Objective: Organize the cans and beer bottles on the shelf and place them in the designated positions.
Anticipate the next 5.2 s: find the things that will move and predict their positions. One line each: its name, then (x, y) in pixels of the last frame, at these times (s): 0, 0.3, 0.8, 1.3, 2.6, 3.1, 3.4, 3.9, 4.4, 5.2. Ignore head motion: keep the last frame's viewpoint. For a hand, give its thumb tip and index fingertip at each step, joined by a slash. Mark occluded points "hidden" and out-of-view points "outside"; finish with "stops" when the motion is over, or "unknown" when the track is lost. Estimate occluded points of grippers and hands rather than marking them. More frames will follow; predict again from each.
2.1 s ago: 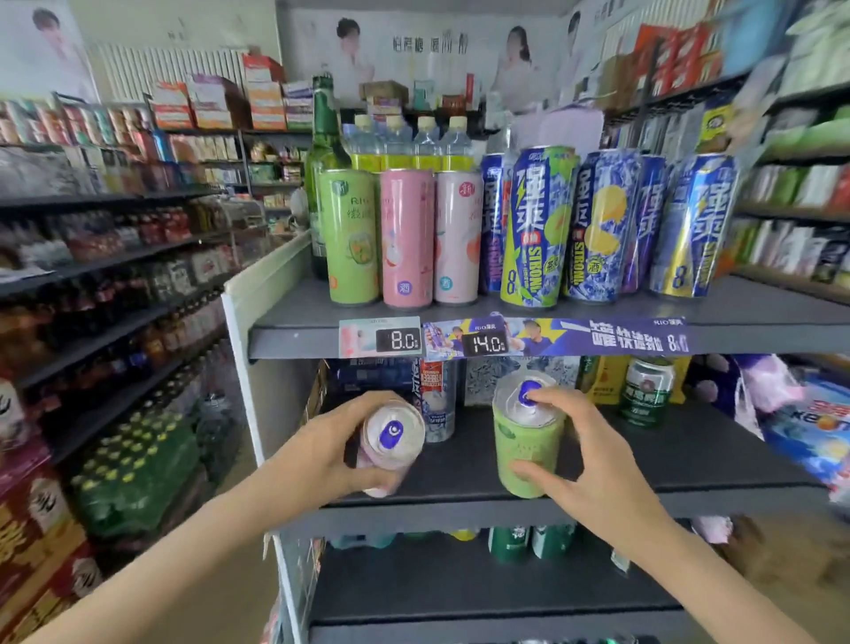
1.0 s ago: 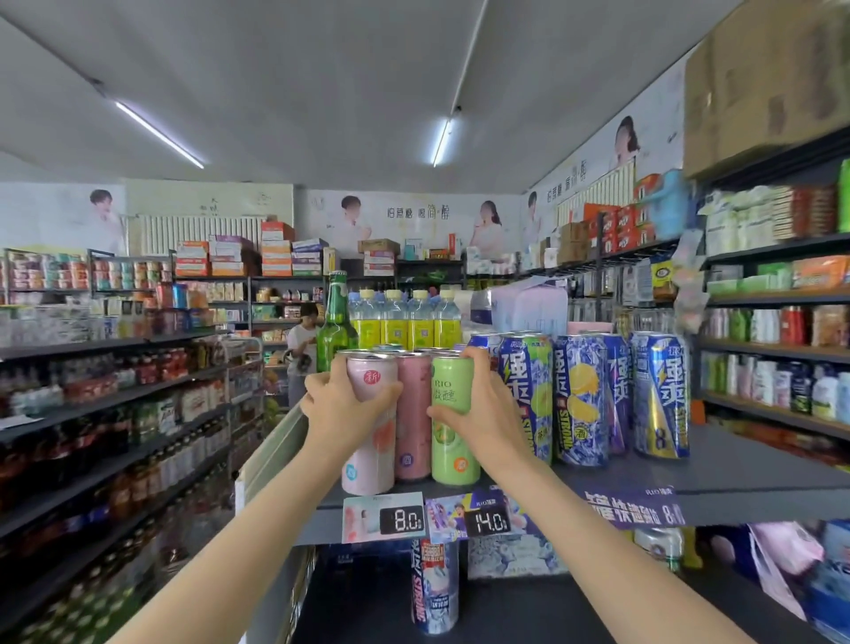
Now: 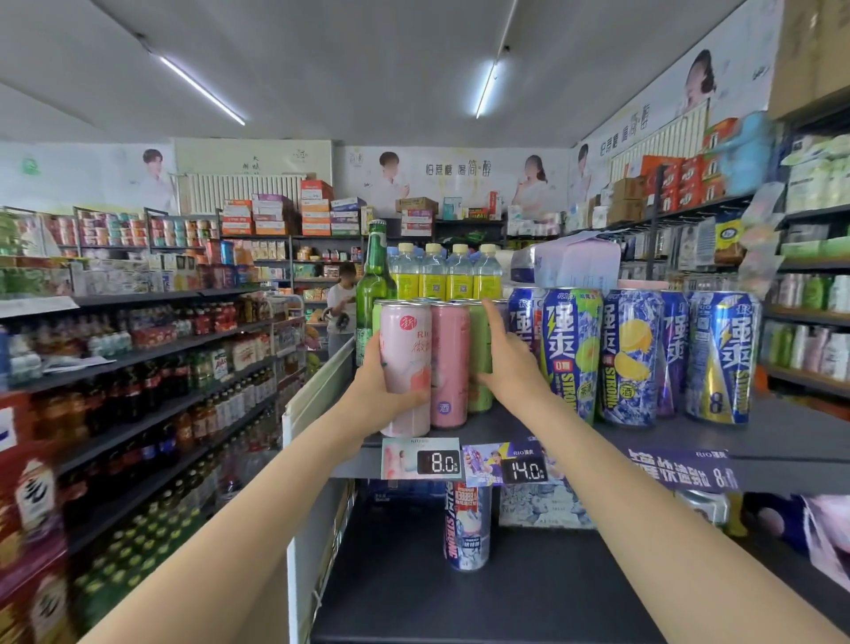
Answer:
pale pink peach RIO can: (406, 368) (405, 368) (429, 365) (429, 377) stops
darker pink RIO can: (449, 365) (449, 366) (503, 365) (511, 364) stops
green glass beer bottle: (375, 295) (375, 295) (375, 295) (375, 295) (367, 240) (426, 175) (586, 527) outside outside outside
left hand: (429, 394)/(397, 331) (426, 405)/(392, 338) (452, 397)/(393, 315) (407, 324)/(358, 269) (393, 234)/(356, 187) (472, 125)/(418, 66) (681, 514)/(633, 402) outside outside outside
right hand: (477, 372)/(487, 292) (437, 346)/(442, 293) (488, 357)/(497, 302) (478, 313)/(494, 265) (424, 276)/(436, 253) (457, 282)/(469, 209) outside/(567, 563) outside outside outside

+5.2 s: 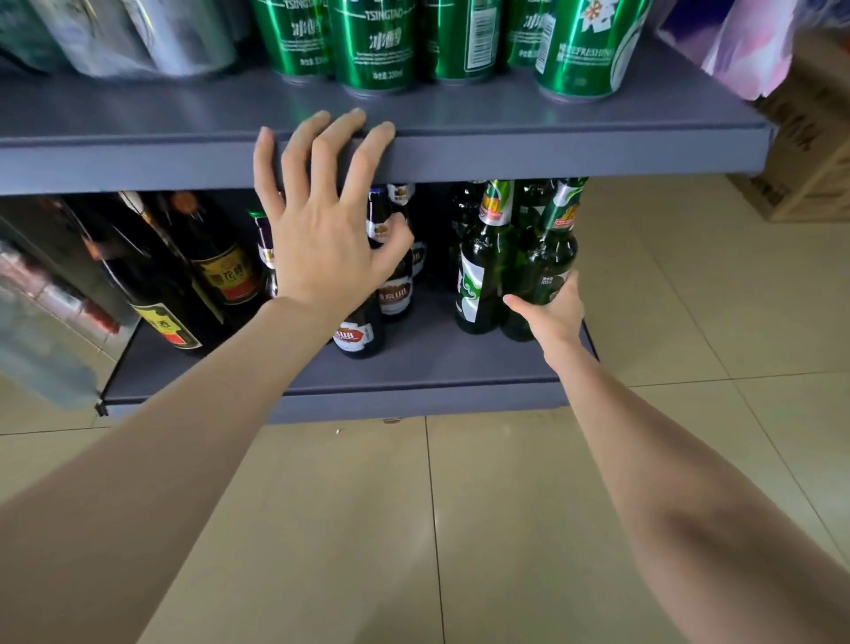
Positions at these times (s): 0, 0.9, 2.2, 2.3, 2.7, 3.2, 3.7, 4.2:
green glass beer bottle: (542, 266) (531, 285) stops
left hand: (391, 204)/(372, 126) (386, 196)/(372, 149) unknown
right hand: (503, 296)/(543, 272) (573, 193)/(615, 104) unknown

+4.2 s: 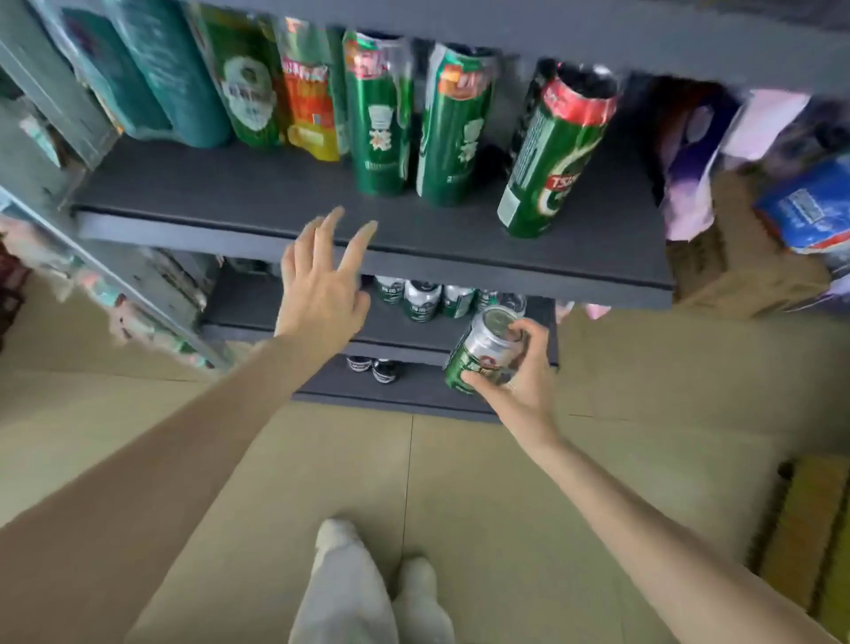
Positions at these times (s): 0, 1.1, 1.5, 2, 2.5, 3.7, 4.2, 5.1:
short green and silver Tsingtao can: (483, 351) (459, 318) stops
left hand: (351, 290)/(363, 225) (263, 253)/(285, 198) (27, 67)/outside (26, 3)/outside outside unknown
right hand: (462, 379)/(502, 327) (502, 321)/(538, 280) outside outside unknown

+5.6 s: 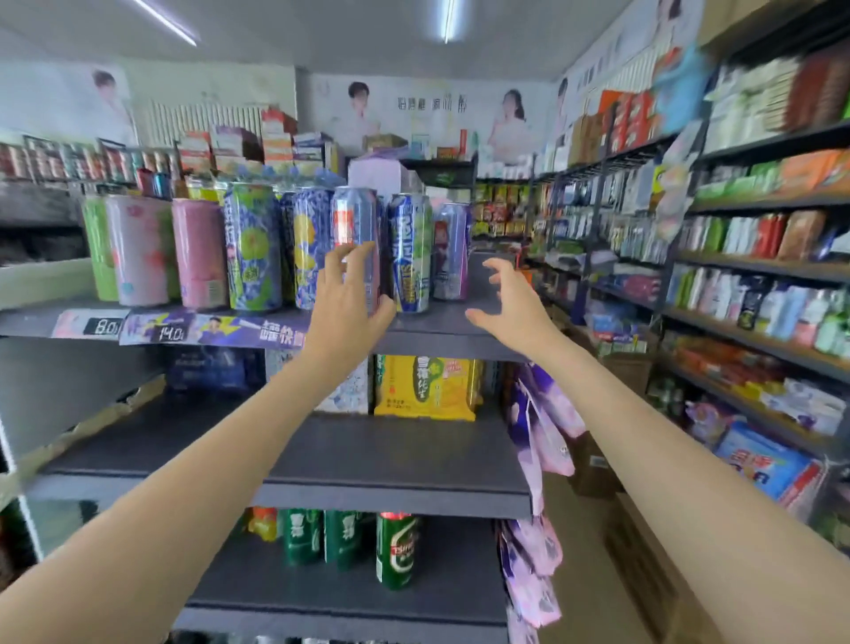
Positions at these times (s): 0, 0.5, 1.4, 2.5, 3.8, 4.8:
blue and lime Strong can: (410, 252) (410, 252) (421, 253) (430, 252) (480, 252) (461, 240)
blue and purple grape Strong can: (450, 251) (450, 251) (460, 252) (465, 252) (476, 250) hidden
left hand: (385, 291)/(374, 242) (430, 270)/(406, 213) (445, 277)/(394, 242) (447, 275)/(398, 241) (487, 281)/(446, 242) (341, 275)/(334, 249)
right hand: (463, 308)/(482, 259) (464, 278)/(487, 243) (451, 279)/(463, 258) (457, 280)/(476, 262) (489, 270)/(478, 254) (356, 252)/(377, 226)

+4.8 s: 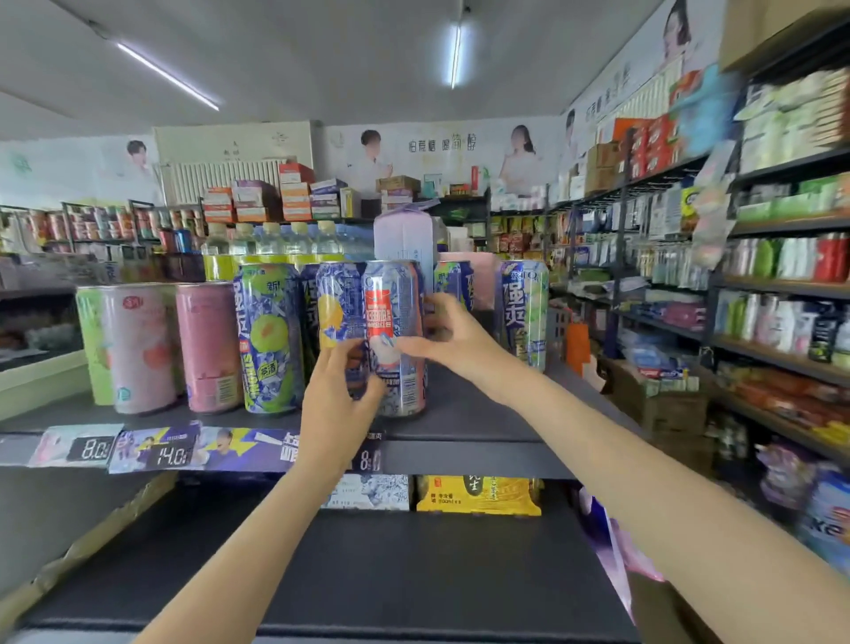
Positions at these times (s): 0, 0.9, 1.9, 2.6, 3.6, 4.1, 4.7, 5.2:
blue and pink peach Strong can: (394, 337) (524, 329) (532, 326) (531, 323) stops
blue and purple grape Strong can: (404, 319) (404, 319) (404, 319) (429, 323) (454, 316) (445, 318) hidden hidden
blue and yellow lemon Strong can: (341, 323) (341, 323) (341, 323) (342, 327) (341, 331) (348, 333) (447, 325) (459, 325)
left hand: (374, 367)/(364, 334) (416, 358)/(416, 302) (386, 367)/(387, 320) (365, 366)/(323, 290) (364, 367)/(321, 291) (371, 371)/(318, 295) (461, 359)/(425, 301) (474, 362)/(435, 296)
right hand: (392, 340)/(414, 302) (503, 351)/(535, 322) (510, 345)/(558, 305) (404, 347)/(439, 315) (435, 338)/(478, 305) (448, 344)/(464, 307) (504, 347)/(545, 308) (502, 348)/(534, 311)

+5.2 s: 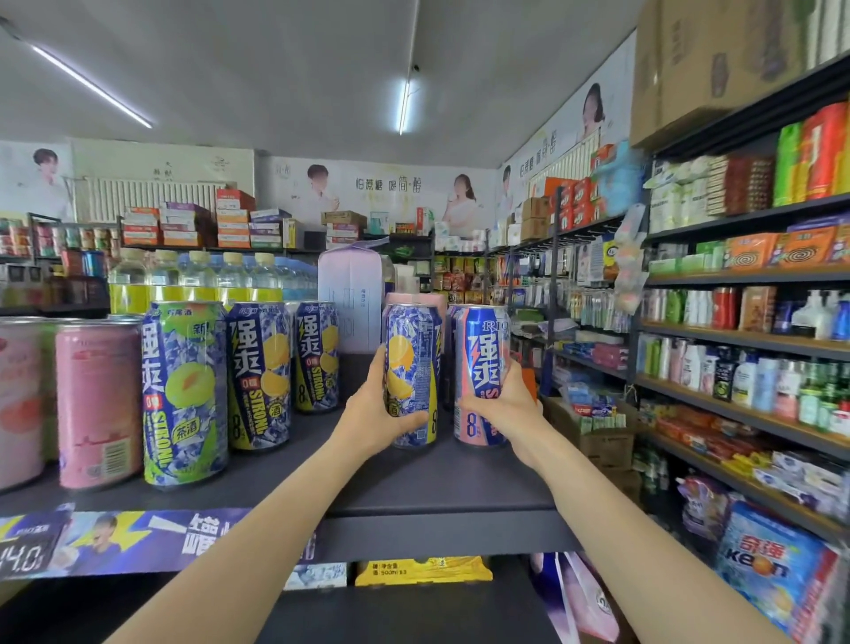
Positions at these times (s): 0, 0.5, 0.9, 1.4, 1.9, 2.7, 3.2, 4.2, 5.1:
blue and yellow lemon Strong can: (412, 374) (415, 375) (417, 375) (430, 361) (430, 361) (430, 361) (430, 361) (411, 378) (411, 375)
left hand: (428, 416)/(385, 342) (436, 416)/(390, 345) (434, 415)/(386, 337) (509, 383)/(430, 336) (493, 391)/(428, 342) (498, 391)/(430, 343) (414, 400)/(368, 341) (386, 334)/(372, 308) (333, 344)/(340, 309)
right hand: (457, 400)/(488, 360) (442, 400)/(475, 361) (463, 400)/(489, 353) (498, 381)/(494, 354) (482, 384)/(481, 342) (481, 392)/(478, 359) (483, 341)/(502, 279) (389, 383)/(415, 296) (390, 378)/(414, 294)

